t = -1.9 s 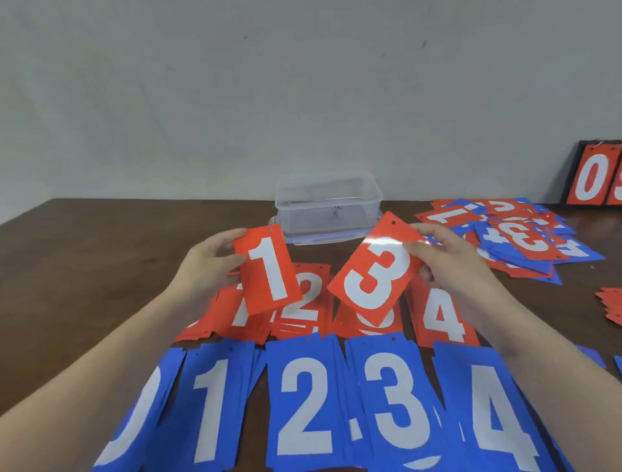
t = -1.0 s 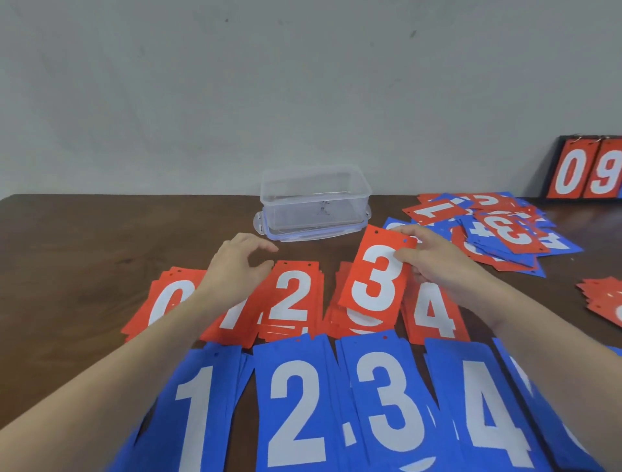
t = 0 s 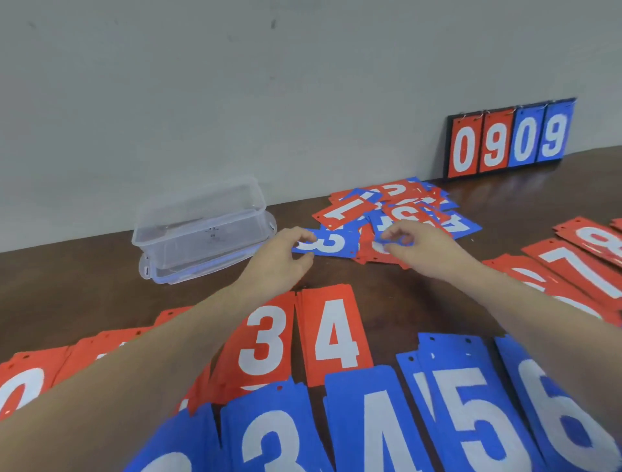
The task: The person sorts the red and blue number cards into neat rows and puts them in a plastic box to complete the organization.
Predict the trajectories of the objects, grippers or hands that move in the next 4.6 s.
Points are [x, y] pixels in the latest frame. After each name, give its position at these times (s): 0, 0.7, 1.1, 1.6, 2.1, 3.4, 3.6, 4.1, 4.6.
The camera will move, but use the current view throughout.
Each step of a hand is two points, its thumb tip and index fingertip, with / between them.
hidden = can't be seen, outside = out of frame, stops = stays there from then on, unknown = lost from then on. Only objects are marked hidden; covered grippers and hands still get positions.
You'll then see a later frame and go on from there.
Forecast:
red number 1 card: [344, 211] [344, 211] [348, 210] [332, 199] [297, 209] [97, 374] [103, 352] stops
red number 3 card: [412, 216] [412, 216] [416, 223] [419, 200] [402, 206] [219, 304] [239, 299] [355, 281] [342, 296]
left hand: [309, 252]/[315, 239] [343, 218]/[324, 206] [341, 221]/[327, 203] [324, 219]/[311, 187] [277, 233]/[276, 191] [82, 345]/[92, 314] [103, 341]/[110, 309] [246, 285]/[255, 270] [274, 266]/[283, 256]
right hand: [386, 244]/[383, 240] [421, 222]/[424, 219] [410, 238]/[425, 206] [431, 211]/[427, 202] [408, 230]/[412, 212] [235, 280]/[233, 266] [250, 274]/[248, 253] [354, 245]/[352, 242] [349, 272]/[350, 252]

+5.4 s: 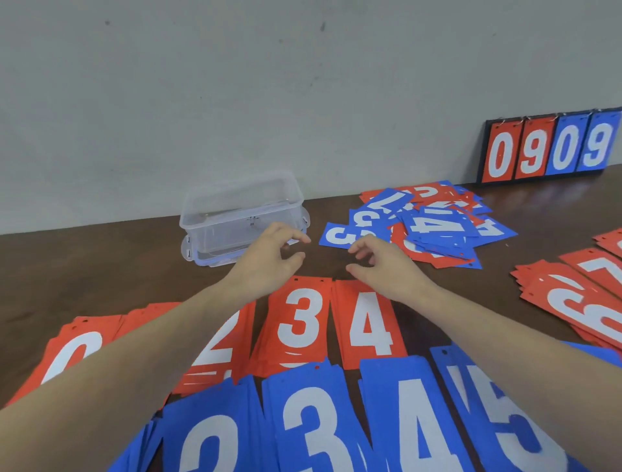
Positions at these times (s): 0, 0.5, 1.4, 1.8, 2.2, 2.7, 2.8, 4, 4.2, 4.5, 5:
blue number 3 card: [345, 236] [345, 236] [358, 233] [356, 237] [351, 227] [327, 240] [323, 246] [275, 298] [291, 293] [306, 323] [312, 396]
blue number 4 card: [439, 225] [439, 225] [429, 222] [439, 206] [426, 238] [414, 260] [408, 257] [351, 277] [374, 273] [400, 280] [418, 310]
left hand: [302, 253]/[311, 243] [362, 239]/[359, 224] [362, 242]/[350, 213] [363, 236]/[345, 221] [345, 212]/[342, 219] [324, 234]/[319, 205] [321, 241]/[310, 195] [258, 279]/[247, 259] [277, 273]/[263, 258] [294, 304]/[305, 273] [304, 373]/[315, 345]
right hand: [347, 266]/[348, 250] [450, 237]/[447, 228] [423, 233]/[438, 207] [427, 228]/[448, 197] [437, 225]/[449, 203] [434, 233]/[428, 236] [432, 228]/[428, 228] [359, 265]/[364, 237] [382, 259]/[384, 238] [409, 261]/[407, 240] [435, 291]/[424, 268]

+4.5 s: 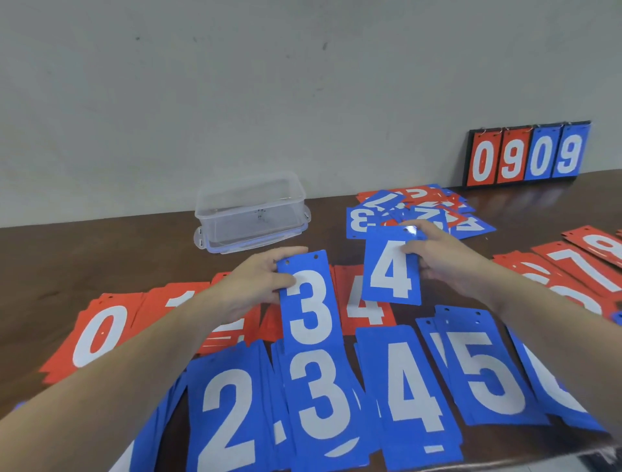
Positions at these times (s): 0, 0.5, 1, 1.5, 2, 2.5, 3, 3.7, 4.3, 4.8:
blue number 3 card: [308, 301] [313, 368] stops
blue number 4 card: [392, 265] [407, 289] [423, 344] [400, 367] stops
blue number 3 card: [363, 221] [363, 221] [363, 221] [363, 221] [363, 221] [363, 221] [365, 220] [345, 209] [337, 230] [289, 268]
blue number 2 card: [426, 217] [426, 217] [426, 217] [426, 217] [426, 217] [426, 217] [426, 218] [445, 213] [429, 231] [403, 281]
left hand: [300, 279]/[309, 253] [308, 335]/[317, 314] [335, 289]/[345, 295] [340, 271]/[350, 276] [375, 236]/[380, 231] [376, 237]/[368, 216] [367, 232]/[369, 229] [330, 216]/[340, 211] [308, 226]/[302, 208] [261, 245]/[273, 235]
right hand: [399, 245]/[397, 228] [420, 268]/[411, 249] [427, 303]/[423, 302] [416, 292]/[416, 284] [446, 241]/[445, 237] [431, 230]/[431, 217] [445, 226]/[435, 224] [487, 223]/[472, 216] [464, 223]/[476, 210] [429, 258]/[421, 244]

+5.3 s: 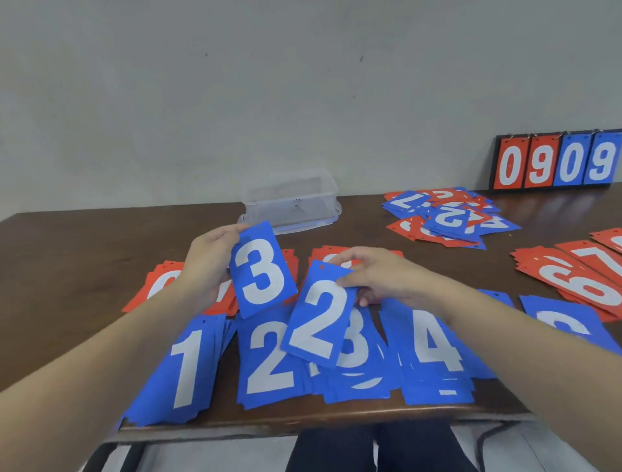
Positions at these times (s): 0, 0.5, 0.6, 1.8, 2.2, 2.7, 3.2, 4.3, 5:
blue number 3 card: [260, 270] [253, 295] [280, 299] [345, 331] stops
blue number 2 card: [321, 313] [275, 348] stops
blue number 7 card: [407, 201] [407, 201] [407, 201] [407, 201] [407, 201] [414, 202] [397, 204] [361, 207] [312, 261]
blue number 2 card: [452, 221] [452, 221] [452, 221] [452, 221] [452, 221] [449, 219] [443, 208] [437, 226] [425, 264]
left hand: [235, 237]/[251, 228] [230, 260]/[240, 249] [260, 264]/[267, 254] [392, 230]/[399, 227] [409, 213]/[407, 206] [413, 208]/[402, 195] [383, 209]/[389, 196] [340, 216]/[338, 184] [289, 238]/[299, 223]
right hand: [339, 282]/[331, 269] [308, 291]/[304, 269] [335, 269]/[333, 253] [473, 226]/[467, 221] [458, 224]/[459, 218] [446, 228]/[452, 214] [449, 226]/[445, 195] [462, 209]/[452, 212] [434, 235]/[428, 219]

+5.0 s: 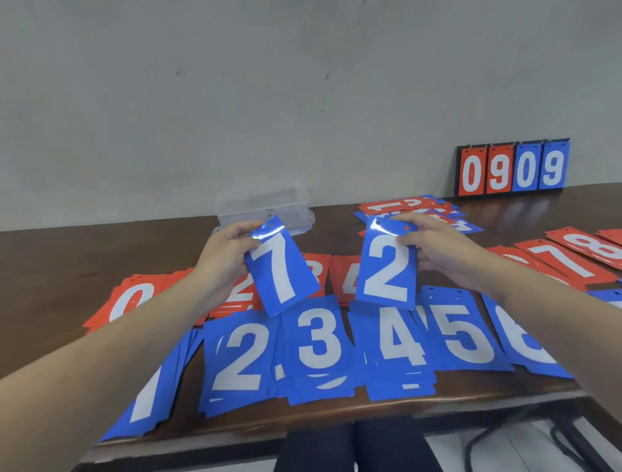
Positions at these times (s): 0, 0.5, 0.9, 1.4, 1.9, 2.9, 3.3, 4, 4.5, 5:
blue number 7 card: [280, 267] [201, 293] [177, 310] [269, 297] [382, 306] [469, 292] [600, 318] outside outside hidden
blue number 2 card: [388, 264] [293, 302] [243, 352] [238, 358] stops
left hand: [255, 244]/[265, 229] [183, 265]/[196, 249] [154, 278]/[168, 263] [251, 268]/[261, 254] [367, 273]/[386, 260] [460, 257]/[471, 245] [583, 277]/[591, 262] [519, 247]/[527, 245] [389, 215]/[391, 210] [386, 210]/[376, 204]
right hand: [395, 235]/[388, 221] [300, 274]/[300, 267] [240, 323]/[245, 307] [344, 258]/[341, 247] [451, 261]/[447, 254] [586, 264]/[580, 259] outside [580, 243]/[571, 238] [458, 218]/[454, 215] [414, 226]/[429, 207]

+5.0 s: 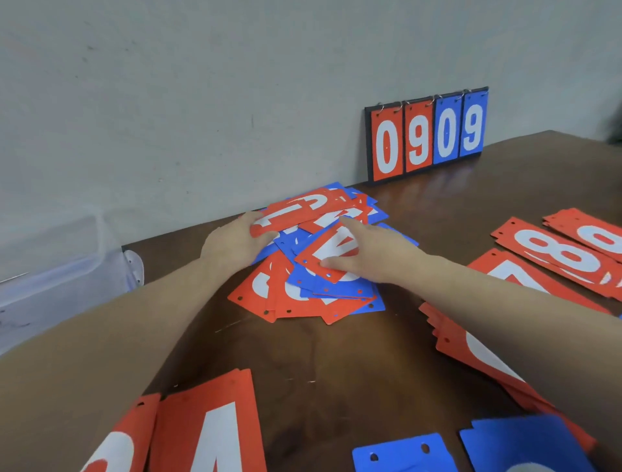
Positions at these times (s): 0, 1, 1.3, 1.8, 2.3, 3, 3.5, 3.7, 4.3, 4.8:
red number 1 card: [280, 216] [208, 257] [170, 328] outside outside outside outside outside hidden hidden
red number 4 card: [330, 252] [372, 247] [357, 315] [299, 433] outside [127, 470] [219, 453] stops
left hand: [275, 228]/[259, 214] [183, 297]/[177, 227] [121, 350]/[136, 300] outside outside outside [28, 432]/[22, 415] [157, 346]/[171, 322] [266, 233]/[253, 221] [282, 229]/[267, 209]
right hand: [322, 260]/[340, 216] [383, 226]/[373, 228] [379, 277]/[356, 278] [300, 397]/[298, 317] outside/[143, 406] [111, 418]/[105, 363] [226, 405]/[228, 354] [272, 340]/[272, 320] [329, 244]/[343, 218] [319, 258]/[325, 212]

